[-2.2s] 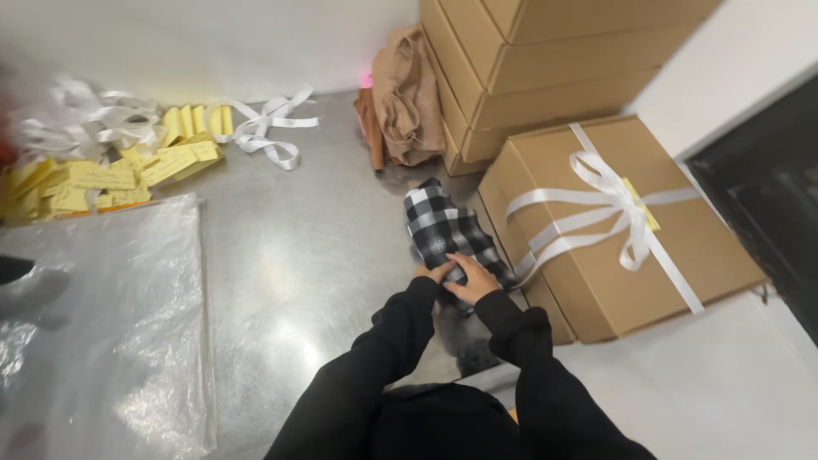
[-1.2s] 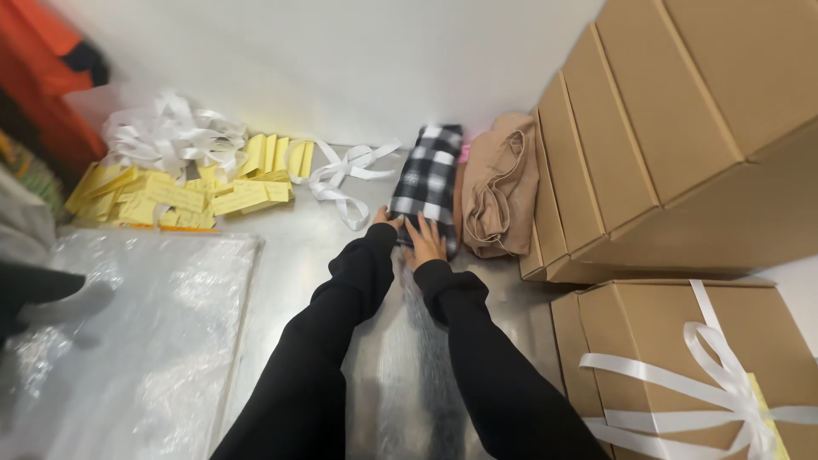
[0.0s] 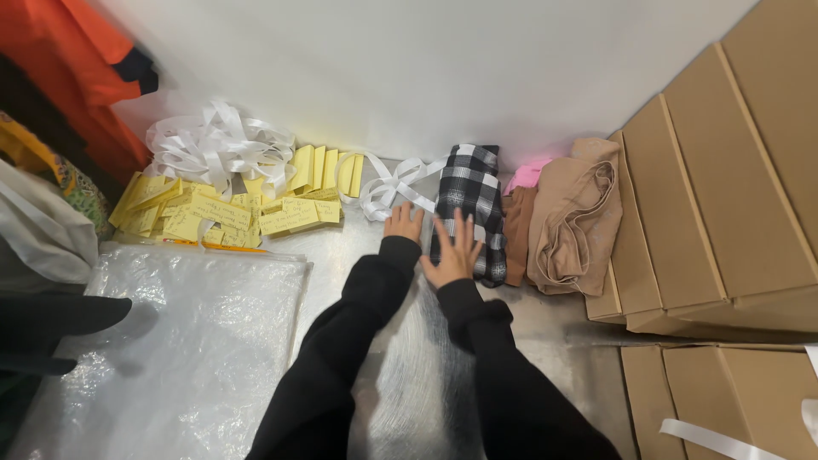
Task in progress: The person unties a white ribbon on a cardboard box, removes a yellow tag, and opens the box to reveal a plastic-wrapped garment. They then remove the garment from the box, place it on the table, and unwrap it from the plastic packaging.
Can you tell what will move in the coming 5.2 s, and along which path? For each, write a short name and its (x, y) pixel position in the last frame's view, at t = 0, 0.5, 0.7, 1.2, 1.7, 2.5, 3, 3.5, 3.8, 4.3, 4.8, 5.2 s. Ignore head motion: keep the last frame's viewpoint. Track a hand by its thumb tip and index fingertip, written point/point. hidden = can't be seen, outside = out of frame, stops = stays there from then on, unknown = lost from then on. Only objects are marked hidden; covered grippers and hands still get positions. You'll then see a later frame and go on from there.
loose white ribbon: (395, 185) (410, 180) (423, 165) (366, 144) (354, 159) stops
cardboard box: (748, 409) (748, 409) (748, 409) (748, 409) (748, 409) (748, 409) (748, 409) (750, 417) (712, 422) (545, 396) (450, 400) (448, 398)
left hand: (415, 229)/(420, 211) (398, 182)/(392, 187) (426, 180)/(411, 162) (371, 157)/(348, 152) (393, 210)/(389, 198) outside/(675, 454) outside outside outside outside outside outside/(307, 451)
right hand: (423, 257)/(432, 216) (437, 252)/(445, 220) (439, 249)/(447, 221) (439, 250)/(447, 220) (448, 244)/(455, 235) outside outside outside outside outside outside/(580, 458) outside/(591, 448)

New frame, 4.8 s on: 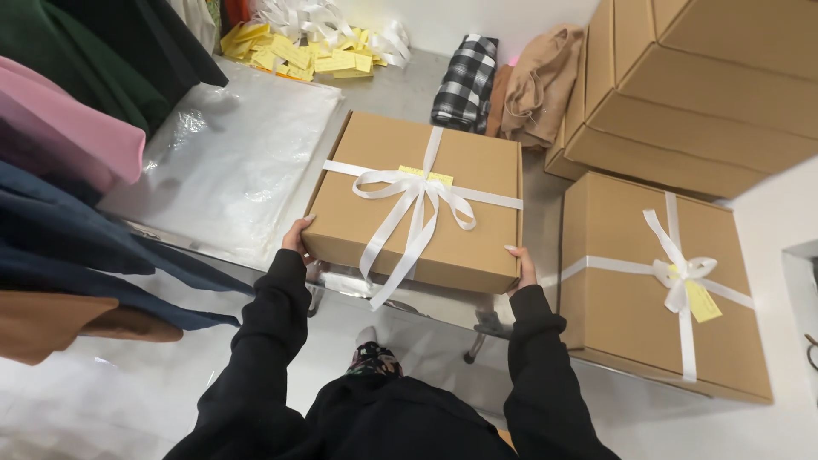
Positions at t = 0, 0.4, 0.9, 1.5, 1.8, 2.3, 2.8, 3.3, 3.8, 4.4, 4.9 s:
cardboard box: (417, 198) (414, 193) (397, 187) stops
yellow paper tag: (426, 176) (426, 176) (426, 176) (436, 183) (436, 157) (322, 125) (299, 93) (316, 61) (307, 48) stops
left hand: (312, 214)/(315, 221) (325, 205)/(309, 200) (374, 171)/(369, 152) (382, 182)/(378, 167) (372, 178)/(366, 165) (294, 118)/(289, 110) (276, 83)/(269, 79) (302, 58)/(301, 46) (300, 77)/(301, 71) (374, 183)/(376, 170) (381, 205)/(367, 188)
right hand: (508, 246)/(504, 243) (492, 226)/(509, 222) (432, 175)/(440, 166) (456, 176)/(458, 175) (456, 161)/(465, 158) (324, 94)/(332, 88) (326, 96)/(335, 96) (330, 101)/(335, 98) (333, 100)/(338, 95) (424, 190)/(430, 184) (414, 204)/(422, 204)

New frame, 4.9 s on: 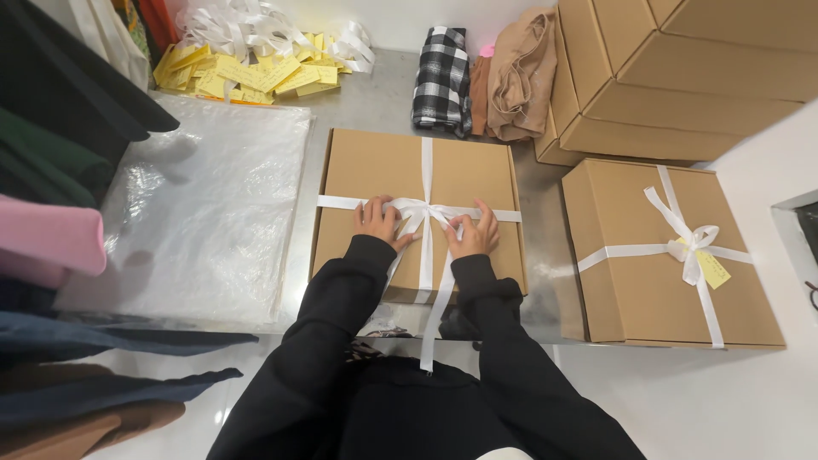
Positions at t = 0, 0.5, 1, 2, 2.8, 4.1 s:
white ribbon with long-tailed bow: (426, 212) (425, 205) (425, 207) (428, 208) (438, 202) (454, 201)
left hand: (413, 236)/(395, 221) (394, 220)/(385, 221) (372, 252)/(365, 261) (381, 274)/(375, 268) (475, 200)/(426, 204) (337, 186)/(326, 196)
right hand: (446, 228)/(456, 227) (473, 237)/(480, 239) (513, 254)/(519, 257) (490, 284)/(499, 265) (459, 191)/(431, 204) (464, 191)/(471, 197)

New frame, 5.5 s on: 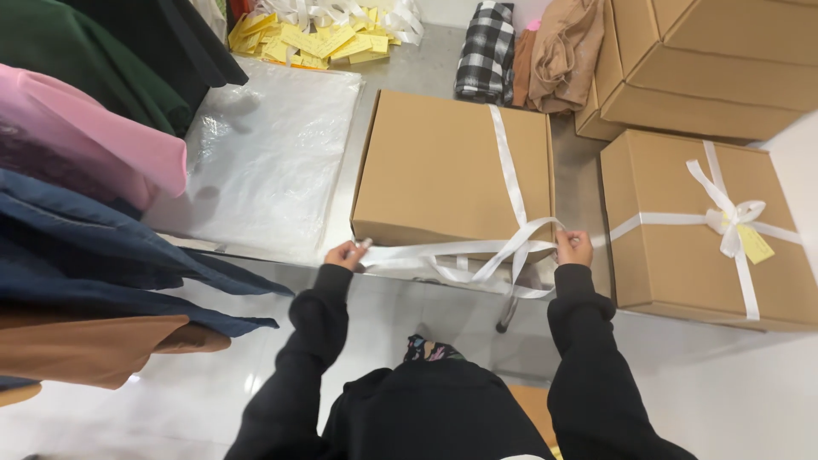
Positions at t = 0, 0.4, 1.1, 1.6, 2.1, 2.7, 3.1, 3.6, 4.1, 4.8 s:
white ribbon with long-tailed bow: (505, 247) (511, 274) (493, 276) (496, 281) (478, 318) (507, 311) (511, 290) (468, 287) (499, 290) (454, 264)
left hand: (369, 245)/(363, 257) (466, 272)/(464, 273) (460, 256)/(455, 247) (480, 281)/(473, 269) (442, 327)/(468, 342) (463, 279)/(472, 240) (457, 271)/(460, 277) (427, 248)/(443, 262) (476, 284)/(467, 284) (440, 255)/(450, 253)
right hand: (558, 231)/(564, 233) (534, 276)/(532, 284) (497, 289)/(497, 284) (521, 293)/(519, 290) (468, 288)/(461, 283) (515, 297)/(511, 308) (511, 273)/(514, 263) (476, 288)/(482, 290) (511, 293)/(506, 285) (453, 288)/(458, 272)

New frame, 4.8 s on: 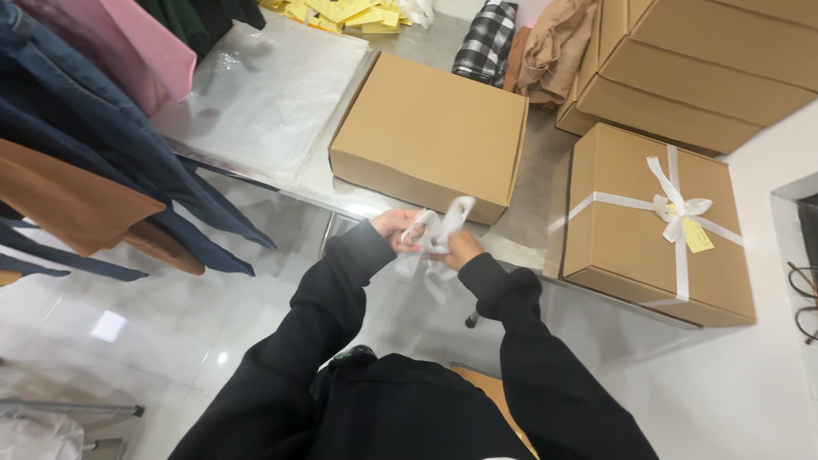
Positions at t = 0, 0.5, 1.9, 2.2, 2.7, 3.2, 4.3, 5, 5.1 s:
white ribbon with long-tailed bow: (432, 236) (375, 204) (322, 39) outside outside outside outside stops
left hand: (419, 224)/(429, 225) (373, 201)/(409, 224) (265, 8)/(279, 10) outside outside outside/(306, 0) outside (278, 17)/(287, 19) (283, 30)/(292, 31)
right hand: (427, 259)/(436, 247) (373, 187)/(373, 175) (319, 29)/(339, 23) outside outside outside outside (451, 39)/(448, 56) (458, 76)/(453, 94)

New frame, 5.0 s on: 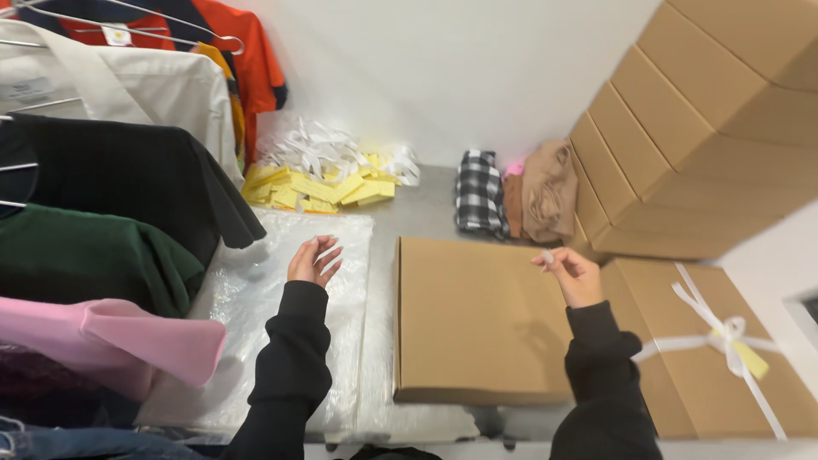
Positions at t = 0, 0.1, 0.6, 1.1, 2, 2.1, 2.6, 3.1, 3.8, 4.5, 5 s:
cardboard box: (483, 319) (483, 319) (483, 319) (467, 301) (461, 314) (462, 314) (477, 344) (478, 277) (473, 252) stops
left hand: (316, 239)/(325, 238) (322, 250)/(331, 247) (379, 308)/(385, 308) (391, 349)/(376, 359) (386, 402)/(373, 412) (390, 409)/(382, 418) (347, 383)/(380, 379) (375, 204)/(364, 204) (391, 172)/(386, 172) (416, 222)/(405, 213) (432, 299)/(385, 288)
right hand: (545, 255)/(544, 270) (553, 283)/(553, 302) (579, 348)/(584, 362) (587, 371)/(583, 375) (579, 415)/(576, 417) (580, 409)/(577, 416) (692, 358)/(651, 377) (682, 231)/(681, 218) (619, 155)/(617, 147) (581, 254)/(574, 246) (517, 320)/(531, 299)

